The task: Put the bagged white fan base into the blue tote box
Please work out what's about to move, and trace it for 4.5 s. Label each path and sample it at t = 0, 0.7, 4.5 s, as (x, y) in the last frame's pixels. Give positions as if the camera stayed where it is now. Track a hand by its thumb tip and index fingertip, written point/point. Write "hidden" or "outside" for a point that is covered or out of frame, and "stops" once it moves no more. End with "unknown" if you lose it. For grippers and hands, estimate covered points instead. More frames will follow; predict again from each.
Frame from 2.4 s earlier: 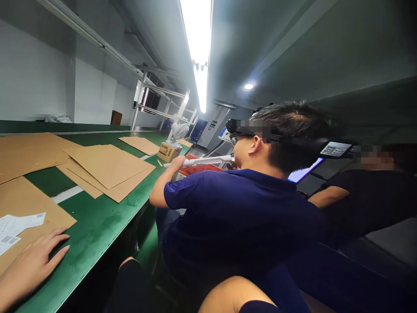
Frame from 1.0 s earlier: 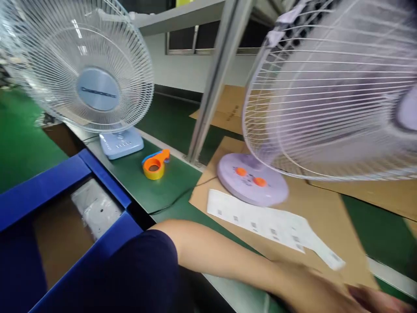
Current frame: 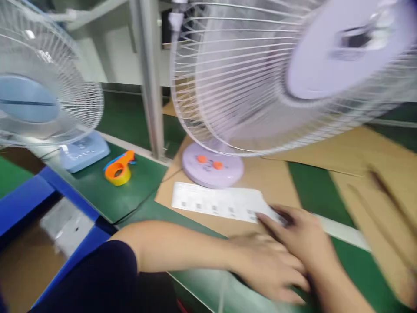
left hand: outside/(310, 297) (304, 296)/(296, 292) (197, 274)/(201, 264)
right hand: (257, 209)/(265, 209) (254, 208)/(269, 202) (270, 212)/(262, 219)

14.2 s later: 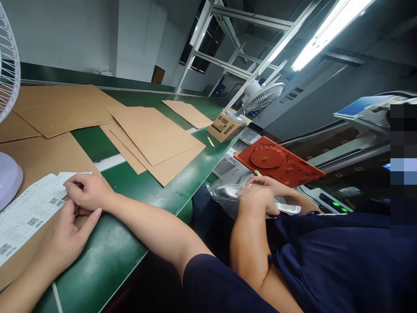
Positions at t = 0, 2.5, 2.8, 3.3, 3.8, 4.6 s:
bagged white fan base: (235, 194) (235, 194) (235, 194) (235, 194) (139, 142) (143, 140)
left hand: (98, 210)/(90, 201) (100, 207)/(87, 201) (99, 210)/(98, 200) (102, 218)/(101, 210) (101, 220)/(102, 213) (100, 217)/(102, 211)
right hand: (63, 186)/(62, 190) (68, 181)/(65, 183) (100, 164)/(98, 157) (147, 204)/(149, 196) (185, 152)/(174, 154) (156, 148)/(155, 144)

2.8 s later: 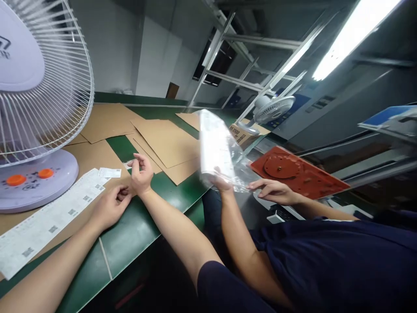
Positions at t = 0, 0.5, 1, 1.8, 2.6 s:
bagged white fan base: (216, 148) (216, 148) (159, 148) (163, 146) (256, 199)
left hand: (131, 194)/(128, 189) (133, 200)/(130, 196) (133, 202)/(131, 199) (132, 199)/(131, 197) (166, 206)/(169, 186)
right hand: (135, 160)/(133, 155) (166, 192)/(168, 188) (197, 157)/(188, 158) (173, 152)/(172, 149) (244, 265)/(217, 228)

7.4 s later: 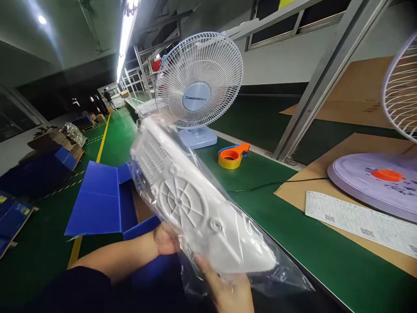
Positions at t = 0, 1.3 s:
bagged white fan base: (192, 204) (149, 191)
left hand: (182, 233)/(195, 230) (144, 192)/(149, 192)
right hand: (199, 252)/(202, 242) (208, 245)/(207, 241)

